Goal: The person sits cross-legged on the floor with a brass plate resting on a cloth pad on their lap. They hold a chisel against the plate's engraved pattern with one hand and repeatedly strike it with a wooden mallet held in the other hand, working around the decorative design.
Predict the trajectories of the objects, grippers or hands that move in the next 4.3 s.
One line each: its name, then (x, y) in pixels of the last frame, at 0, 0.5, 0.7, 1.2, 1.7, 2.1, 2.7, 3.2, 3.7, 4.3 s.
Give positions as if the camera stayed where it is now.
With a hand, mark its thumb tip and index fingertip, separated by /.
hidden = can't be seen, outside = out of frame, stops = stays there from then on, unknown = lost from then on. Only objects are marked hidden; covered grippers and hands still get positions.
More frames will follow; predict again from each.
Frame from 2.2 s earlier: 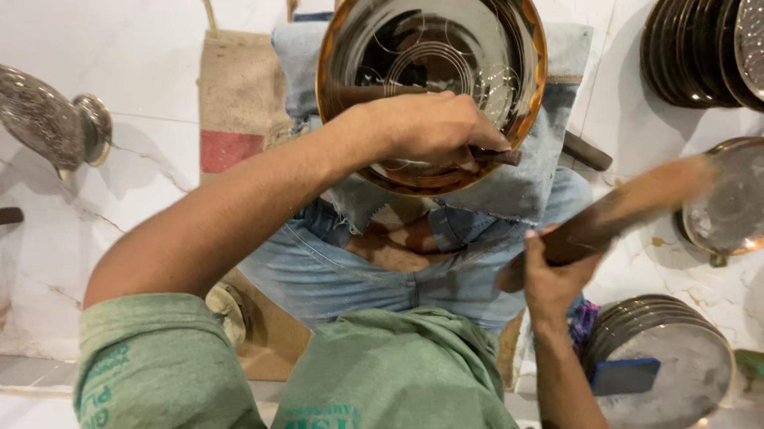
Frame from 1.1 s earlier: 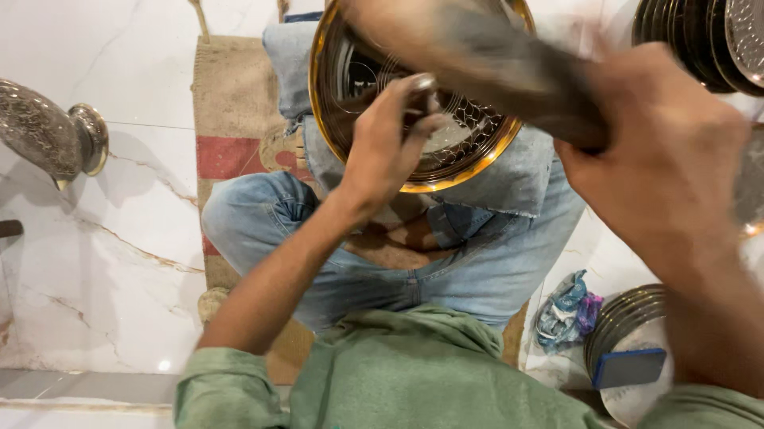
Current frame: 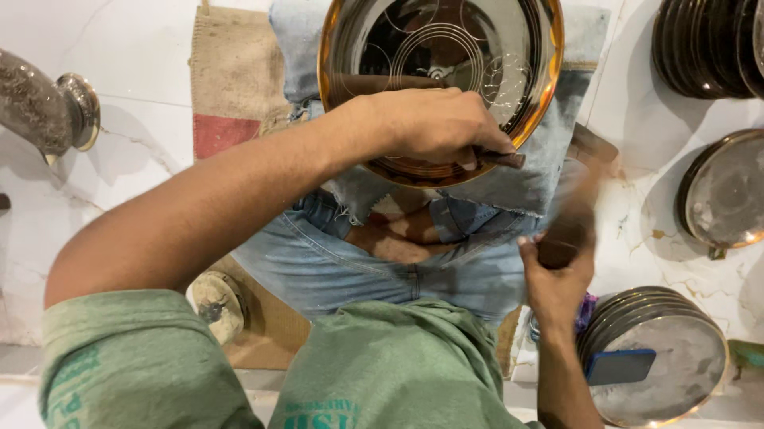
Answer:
wooden mallet stick: (573, 220) (568, 160) (570, 117) (568, 77) (661, 142) (553, 216) (571, 206) (537, 104) (493, 106) (573, 112)
small metal chisel: (497, 157) (479, 120) (450, 110) (414, 92) (484, 111) (494, 162) (478, 149) (419, 110) (340, 147) (365, 61)
left hand: (470, 169)/(516, 154) (458, 131)/(491, 103) (445, 125)/(463, 86) (441, 108)/(431, 73) (469, 136)/(496, 96) (468, 170)/(516, 157) (453, 156)/(505, 137) (419, 134)/(419, 97) (373, 130)/(355, 122) (405, 72)/(385, 55)
right hand: (527, 242)/(573, 218) (573, 207)/(596, 138) (597, 166)/(598, 88) (564, 143)/(601, 32) (605, 174)/(638, 147) (530, 249)/(563, 229) (524, 246)/(576, 212) (600, 162)/(554, 80) (562, 142)/(477, 61) (519, 161)/(608, 95)

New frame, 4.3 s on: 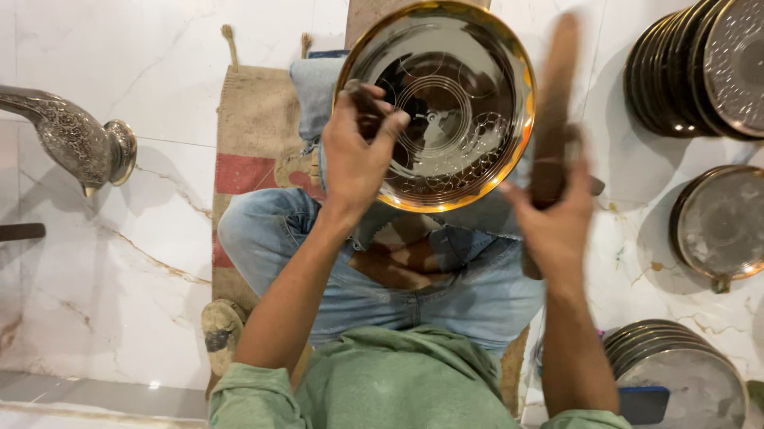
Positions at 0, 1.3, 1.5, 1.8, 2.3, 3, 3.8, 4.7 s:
wooden mallet stick: (550, 149) (589, 234) (572, 228) (630, 185) (496, 108) (579, 121) (596, 205) (488, 103)
small metal chisel: (366, 107) (481, 185) (460, 137) (444, 139) (404, 148) (444, 147) (455, 151) (389, 152)
left hand: (400, 116)/(383, 103) (456, 199)/(495, 177) (459, 164)/(482, 131) (448, 164)/(450, 120) (420, 163)/(406, 135) (441, 170)/(449, 140) (440, 172)/(464, 133) (410, 167)/(393, 145)
right hand: (507, 193)/(579, 135) (537, 243)/(588, 217) (531, 255)/(588, 224) (575, 192)/(675, 155) (547, 152)/(500, 75) (567, 187)/(575, 132) (539, 235)/(619, 202) (520, 132)/(488, 65)

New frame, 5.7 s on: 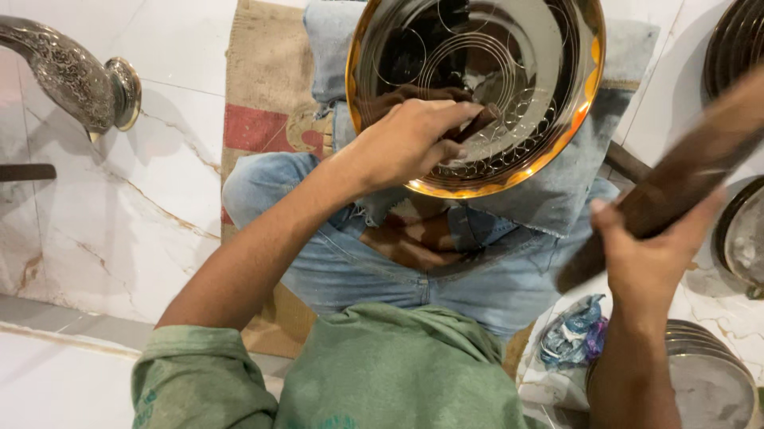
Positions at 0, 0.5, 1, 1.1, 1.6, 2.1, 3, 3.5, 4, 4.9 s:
wooden mallet stick: (666, 191) (717, 171) (592, 146) (629, 129) (508, 81) (662, 56) (633, 229) (635, 189) (563, 67) (573, 95)
small metal chisel: (472, 124) (479, 113) (495, 133) (482, 124) (405, 136) (436, 118) (517, 169) (482, 124) (436, 124) (458, 123)
left hand: (456, 153)/(479, 109) (476, 151)/(490, 93) (476, 152)/(506, 111) (469, 144)/(493, 107) (433, 144)/(413, 125) (454, 136)/(440, 100) (490, 185)/(532, 159) (476, 154)/(489, 100) (453, 145)/(442, 108) (468, 147)/(465, 111)
right hand: (593, 202)/(701, 167) (611, 177)/(697, 133) (604, 192)/(653, 132) (593, 177)/(635, 110) (578, 111)/(493, 28) (594, 80)/outside (566, 237)/(666, 212) (580, 220)/(679, 166) (615, 142)/(587, 44) (618, 162)/(604, 63)

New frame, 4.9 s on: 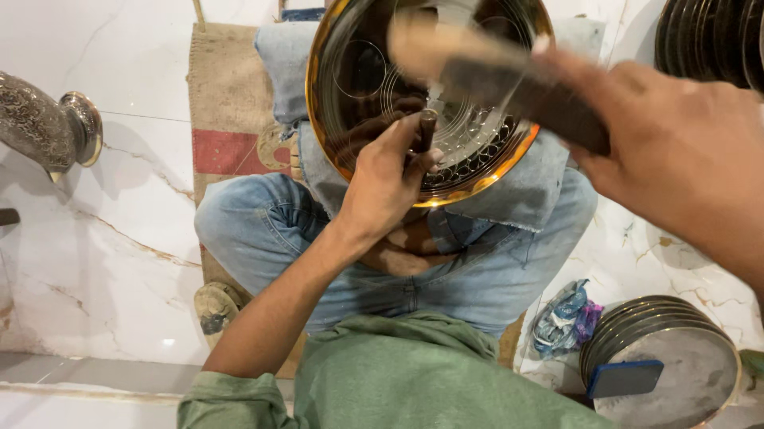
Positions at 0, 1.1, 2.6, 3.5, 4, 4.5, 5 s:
wooden mallet stick: (531, 95) (535, 224) (558, 114) (493, 85) (557, 184) (659, 179) (497, 72)
small metal chisel: (424, 131) (286, 128) (349, 137) (376, 125) (446, 153) (405, 117) (382, 126)
left hand: (436, 153)/(429, 119) (308, 129)/(287, 109) (373, 142)/(359, 134) (394, 138)/(383, 129) (435, 169)/(457, 146) (419, 144)/(414, 94) (400, 145)/(390, 118)
right hand: (580, 157)/(556, 63) (494, 225)/(552, 192) (480, 114)/(401, 25) (530, 117)/(465, 31) (522, 223)/(577, 167) (604, 180)/(728, 131) (532, 112)/(509, 6)

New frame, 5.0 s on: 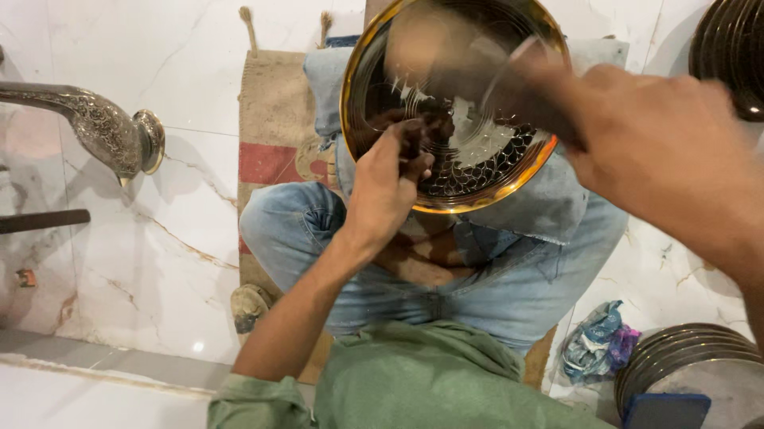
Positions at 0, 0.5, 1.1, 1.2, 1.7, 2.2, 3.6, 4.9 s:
wooden mallet stick: (519, 89) (538, 124) (550, 108) (541, 115) (583, 89) (580, 229) (525, 84) (585, 259)
small metal chisel: (411, 141) (377, 177) (390, 174) (391, 168) (448, 146) (464, 122) (432, 143) (516, 179)
left hand: (427, 159)/(418, 133) (406, 169)/(387, 167) (411, 168)/(393, 164) (420, 167)/(404, 160) (447, 165)/(459, 130) (470, 140)/(482, 109) (452, 154)/(434, 134) (490, 193)/(537, 169)
right hand: (553, 127)/(529, 31) (518, 142)/(407, 93) (502, 127)/(401, 72) (522, 122)/(427, 62) (595, 158)/(581, 72) (540, 264)/(605, 222) (595, 151)/(551, 64) (535, 281)/(613, 249)

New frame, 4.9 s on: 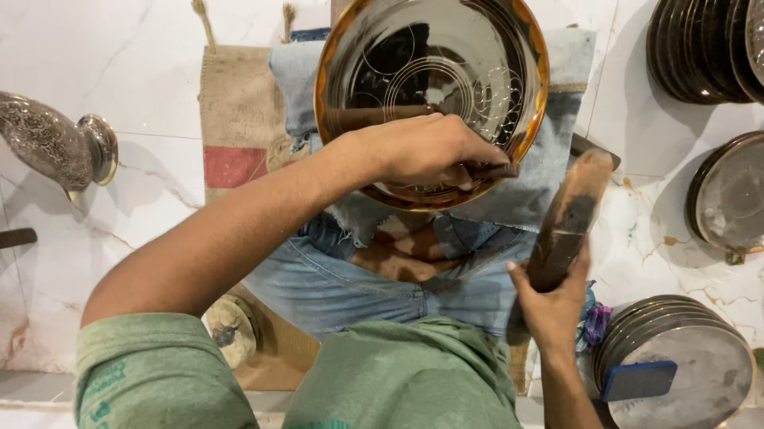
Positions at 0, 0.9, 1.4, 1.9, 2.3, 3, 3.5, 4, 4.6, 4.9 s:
wooden mallet stick: (559, 244) (573, 161) (633, 86) (553, 116) (564, 183) (549, 221) (612, 126) (627, 76) (523, 44) (586, 112)
small metal chisel: (492, 170) (433, 114) (392, 141) (429, 125) (480, 144) (496, 167) (455, 123) (398, 128) (420, 110) (459, 116)
left hand: (468, 186)/(512, 160) (447, 131)/(445, 97) (418, 141)/(394, 125) (442, 142)/(438, 106) (458, 164)/(496, 139) (471, 178)/(513, 159) (453, 141)/(471, 106) (425, 132)/(398, 110) (434, 126)/(428, 92) (451, 137)/(472, 99)
right hand: (513, 268)/(584, 232) (567, 219)/(613, 152) (547, 125)/(653, 16) (597, 147)/(568, 68) (565, 234)/(603, 185) (531, 252)/(602, 223) (567, 198)/(597, 116) (549, 167)/(639, 83) (574, 126)/(545, 21) (587, 181)/(621, 107)

